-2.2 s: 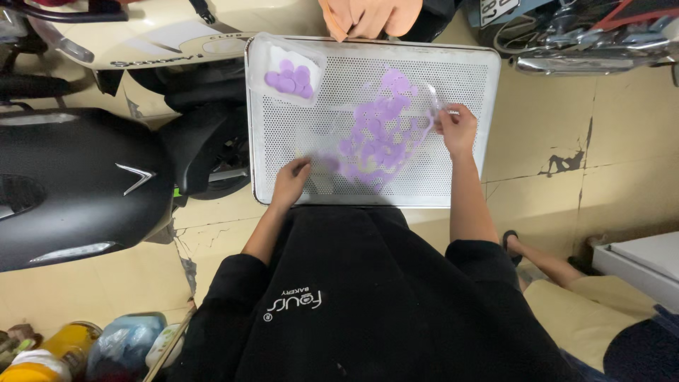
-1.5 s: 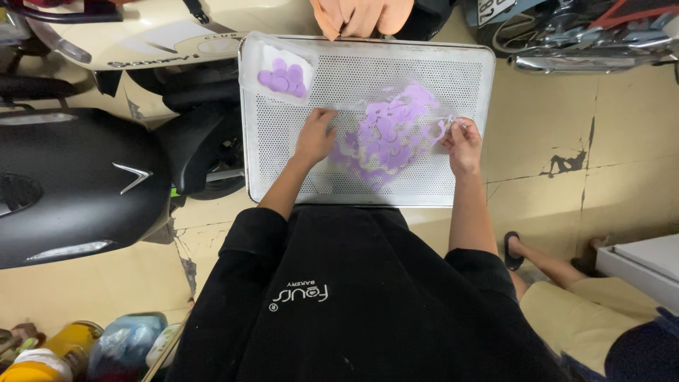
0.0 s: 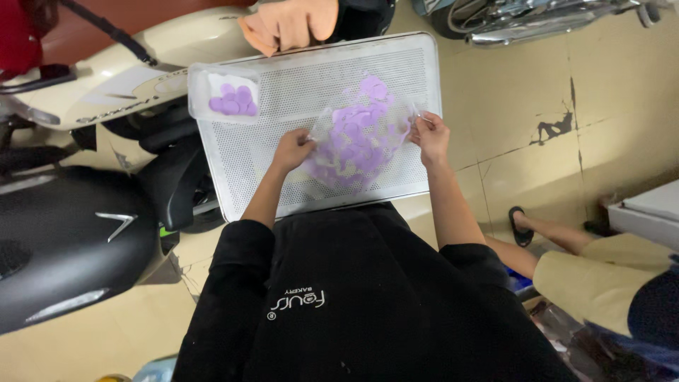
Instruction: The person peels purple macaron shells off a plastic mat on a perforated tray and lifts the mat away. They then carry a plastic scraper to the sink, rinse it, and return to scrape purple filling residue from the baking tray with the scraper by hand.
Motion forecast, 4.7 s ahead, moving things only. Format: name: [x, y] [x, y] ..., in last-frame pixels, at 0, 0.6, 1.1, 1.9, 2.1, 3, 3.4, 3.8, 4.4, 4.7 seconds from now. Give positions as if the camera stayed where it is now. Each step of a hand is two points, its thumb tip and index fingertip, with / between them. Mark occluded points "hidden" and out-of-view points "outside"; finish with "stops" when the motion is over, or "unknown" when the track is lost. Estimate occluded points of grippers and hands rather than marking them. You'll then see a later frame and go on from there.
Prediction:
clear plastic sheet with purple chocolate scraps: [361, 136] [382, 169] [406, 296] outside outside outside outside outside outside outside
left hand: [321, 138]/[317, 134] [365, 166]/[366, 160] [458, 365]/[459, 357] outside outside outside outside outside outside outside
right hand: [414, 106]/[417, 100] [471, 224]/[471, 218] outside outside outside outside outside outside outside outside

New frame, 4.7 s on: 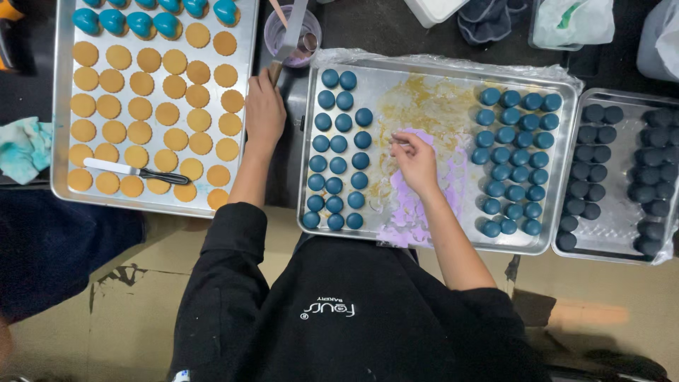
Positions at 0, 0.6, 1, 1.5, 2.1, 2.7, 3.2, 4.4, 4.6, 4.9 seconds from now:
large offset spatula with wooden handle: [292, 32] [263, 52] [251, 69] [295, 85] [408, 119] [396, 118] [392, 121] [413, 122] [425, 122] [449, 122]
clear plastic cup with purple chocolate: [293, 36] [293, 36] [290, 35] [394, 70] [440, 97] stops
pink silicone spatula: [280, 14] [280, 14] [280, 14] [384, 40] [444, 66] [452, 74] stops
small metal ring cutter: [308, 42] [308, 42] [305, 40] [408, 80] [446, 109] [446, 109] hidden [452, 113] [433, 140] [439, 147]
left hand: [278, 85]/[267, 63] [242, 125]/[260, 119] [239, 130]/[256, 127] [285, 146]/[294, 147] [392, 177]/[397, 166] [398, 181]/[398, 169] [395, 187]/[393, 175] [413, 179]/[410, 165] [423, 173]/[415, 156] [440, 175]/[437, 156]
right hand: [393, 144]/[393, 134] [295, 18]/[302, 20] [295, 14]/[302, 20] [421, 66]/[424, 69] [471, 105]/[472, 110] [474, 116]/[481, 104] [444, 84]/[452, 80] [460, 125]/[467, 104] [446, 156]/[461, 134] [459, 158]/[472, 145]

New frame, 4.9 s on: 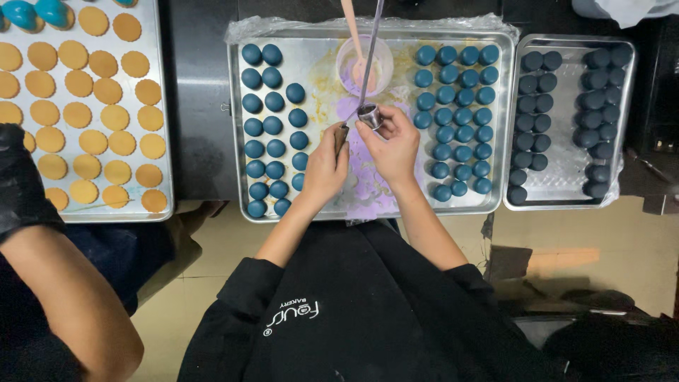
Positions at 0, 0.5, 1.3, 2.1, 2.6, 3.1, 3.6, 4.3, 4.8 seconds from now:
large offset spatula with wooden handle: [364, 87] [382, 80] [380, 82] [386, 83] [373, 80] [368, 89] [352, 101] [353, 97] [353, 105]
small metal ring cutter: [369, 116] [386, 120] [382, 118] [401, 83] [395, 64] [398, 51] [394, 39] [381, 59] [392, 36]
left hand: [346, 146]/[340, 125] [351, 151]/[348, 122] [347, 151]/[344, 126] [344, 154]/[341, 134] [330, 161]/[330, 137] [325, 165]/[324, 141] [322, 166]/[320, 148] [326, 166]/[323, 148] [324, 171]/[322, 153]
right hand: [359, 125]/[372, 109] [376, 129]/[389, 113] [374, 126]/[382, 111] [394, 88]/[401, 78] [387, 67]/[394, 62] [390, 53]/[396, 48] [388, 43]/[392, 41] [374, 62]/[379, 59] [384, 41]/[388, 39]

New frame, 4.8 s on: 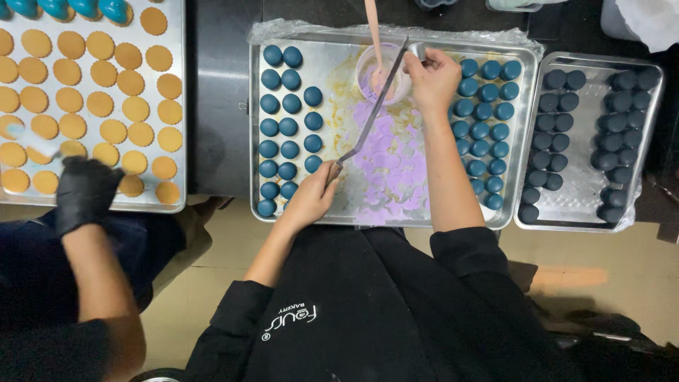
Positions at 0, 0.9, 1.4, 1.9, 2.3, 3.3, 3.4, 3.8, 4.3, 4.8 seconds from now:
large offset spatula with wooden handle: [371, 119] [375, 93] [375, 118] [349, 118] [350, 118] [358, 119] [356, 115] [220, 86] [233, 61] [205, 49]
small metal ring cutter: [416, 52] [388, 95] [407, 44] [413, 51] [408, 84] [413, 96] [420, 92] [397, 119] [388, 122] [389, 132]
left hand: [338, 182]/[337, 163] [349, 153]/[346, 136] [345, 179]/[343, 162] [329, 178]/[327, 161] [328, 178]/[326, 161] [335, 175]/[330, 154] [328, 174]/[322, 150] [229, 154]/[212, 139] [216, 124]/[203, 102] [197, 89]/[184, 68]
right hand: [407, 56]/[412, 54] [379, 99]/[384, 94] [400, 46]/[405, 46] [400, 60]/[410, 52] [399, 96]/[410, 73] [400, 104]/[413, 90] [406, 97]/[418, 84] [386, 128]/[396, 112] [371, 135]/[384, 118] [368, 144]/[381, 130]

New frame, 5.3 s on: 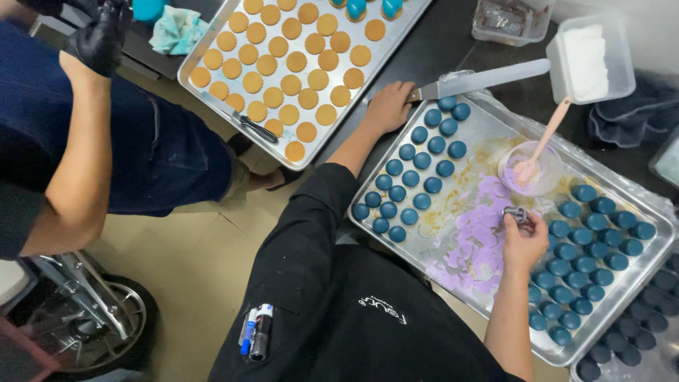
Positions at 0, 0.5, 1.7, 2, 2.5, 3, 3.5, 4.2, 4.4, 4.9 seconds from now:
large offset spatula with wooden handle: [462, 84] [499, 90] [452, 158] stops
small metal ring cutter: [516, 215] [584, 206] [573, 173] [569, 172] [567, 179] stops
left hand: [413, 103]/[418, 79] [443, 112]/[446, 85] [475, 260]/[465, 258] [453, 274]/[442, 277] [459, 293]/[455, 298] [456, 300]/[457, 303] [447, 291]/[446, 291] [460, 288]/[460, 286] [469, 281]/[466, 274] [497, 272]/[499, 256]
right hand: [506, 213]/[526, 209] [592, 205]/[617, 202] [582, 180]/[577, 175] [575, 169]/[571, 164] [586, 207]/[588, 201] [562, 223]/[567, 215] [562, 243]/[563, 231] [567, 278]/[569, 276] [561, 288]/[565, 285] [554, 308]/[562, 286]

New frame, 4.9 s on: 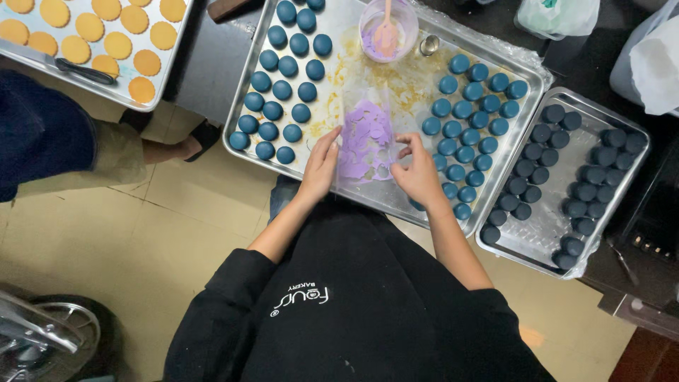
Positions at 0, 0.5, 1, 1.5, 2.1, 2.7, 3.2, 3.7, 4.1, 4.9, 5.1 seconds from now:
clear plastic sheet with purple chocolate scraps: [367, 143] [365, 133] [360, 138] [357, 139] [360, 140] [363, 144] [366, 140] [403, 5] outside outside outside
left hand: [337, 146]/[340, 130] [367, 150]/[344, 117] [346, 141]/[330, 117] [334, 132]/[335, 115] [327, 130]/[324, 113] [328, 124]/[351, 124] [332, 118]/[349, 111] outside outside outside outside
right hand: [396, 166]/[400, 141] [374, 155]/[382, 131] [363, 139]/[367, 122] [365, 127]/[362, 126] [388, 121]/[396, 115] [403, 123]/[393, 119] [409, 116]/[395, 110] outside outside outside outside

